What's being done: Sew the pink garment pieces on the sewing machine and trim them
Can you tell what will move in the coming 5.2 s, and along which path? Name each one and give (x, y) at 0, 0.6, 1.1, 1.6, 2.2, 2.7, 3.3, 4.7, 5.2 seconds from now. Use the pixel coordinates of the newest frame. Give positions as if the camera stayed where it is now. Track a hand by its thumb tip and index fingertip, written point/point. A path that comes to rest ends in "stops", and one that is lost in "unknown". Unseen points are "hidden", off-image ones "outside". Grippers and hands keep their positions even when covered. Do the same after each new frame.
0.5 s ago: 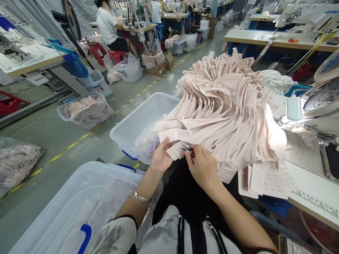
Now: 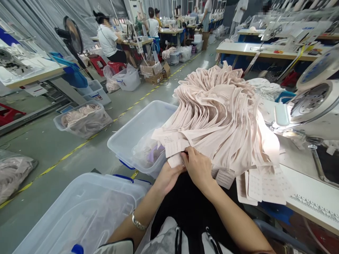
bundle of pale pink bras: (217, 123) (218, 122) (215, 125) (219, 123) (217, 123) (217, 123) (217, 124) (211, 119) (209, 118)
orange-handled thread snips: (185, 152) (186, 159) (184, 153) (186, 161) (186, 161) (187, 159) (190, 160) (182, 156) (187, 157)
left hand: (184, 162)/(184, 155) (169, 147)/(174, 144) (182, 161)/(180, 152) (168, 146)/(166, 142) (171, 148)/(172, 147) (174, 150)/(174, 148) (177, 153)/(176, 149) (167, 148)/(167, 143) (173, 157)/(173, 153)
right hand: (184, 152)/(185, 153) (183, 158)/(184, 155) (183, 153)/(185, 153) (183, 160)/(184, 158) (185, 160)/(186, 161) (186, 159)/(189, 161) (185, 159)/(187, 157) (179, 156)/(181, 156) (181, 156)/(182, 153)

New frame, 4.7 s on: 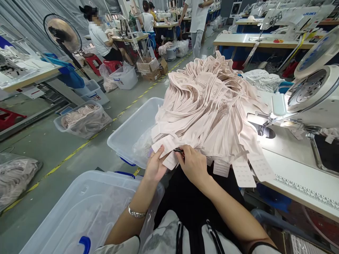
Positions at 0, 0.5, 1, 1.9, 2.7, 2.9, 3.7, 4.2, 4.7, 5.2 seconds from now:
bundle of pale pink bras: (208, 113) (206, 112) (206, 113) (205, 112) (203, 110) (203, 110) (203, 111) (201, 109) stops
orange-handled thread snips: (180, 150) (185, 151) (182, 150) (183, 150) (189, 154) (189, 155) (185, 152) (189, 153) (189, 149) (192, 154)
left hand: (165, 143)/(165, 139) (171, 152)/(172, 148) (168, 147)/(170, 142) (169, 147)/(172, 140) (170, 145)/(168, 140) (170, 145)/(168, 138) (190, 160)/(189, 155) (173, 147)/(172, 137) (191, 163)/(190, 155) (174, 149)/(174, 139)
right hand: (177, 151)/(180, 150) (179, 150)/(180, 147) (179, 150)/(182, 151) (183, 150)/(184, 151) (186, 153)/(187, 151) (186, 153)/(188, 152) (186, 152)/(187, 153) (187, 153)/(188, 151) (188, 150)/(189, 150) (190, 153)/(191, 152)

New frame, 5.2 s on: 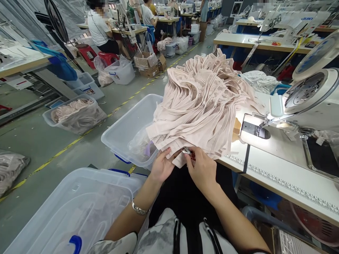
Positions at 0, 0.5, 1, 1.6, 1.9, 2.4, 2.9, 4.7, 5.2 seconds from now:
bundle of pale pink bras: (199, 107) (199, 108) (199, 107) (199, 106) (199, 106) (198, 106) (197, 106) hidden (170, 167)
orange-handled thread snips: (189, 152) (186, 149) (193, 154) (198, 154) (200, 156) (195, 153) (201, 154) (307, 179) (307, 179)
left hand: (171, 147)/(172, 138) (190, 161)/(188, 157) (174, 147)/(174, 137) (184, 151)/(182, 144) (176, 144)/(178, 138) (178, 146)/(179, 139) (183, 147)/(183, 142) unknown
right hand: (187, 152)/(189, 151) (187, 150)/(188, 150) (190, 152)/(191, 151) (195, 153)/(195, 151) (196, 154)/(197, 152) (194, 152)/(195, 153) (197, 153)/(198, 151) unknown

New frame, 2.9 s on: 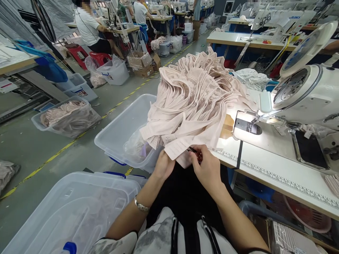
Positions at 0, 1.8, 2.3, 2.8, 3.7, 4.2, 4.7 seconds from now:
bundle of pale pink bras: (190, 104) hidden (166, 167) (183, 187) (178, 183) stops
orange-handled thread snips: (195, 152) (296, 172) stops
red fabric tie: hidden hidden (162, 152) (187, 183) (182, 190) (182, 190) (179, 193)

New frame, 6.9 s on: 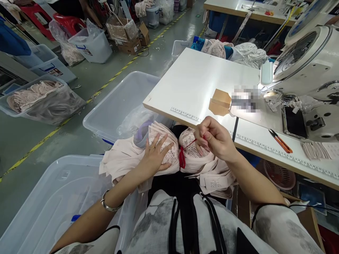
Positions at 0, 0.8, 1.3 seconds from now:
red fabric tie: (183, 154) (182, 142) (183, 153)
left hand: (168, 160)/(173, 145) (148, 113)/(150, 115) (182, 144)/(181, 147)
right hand: (200, 133)/(204, 138) (205, 139)/(207, 144) (189, 131)/(190, 135)

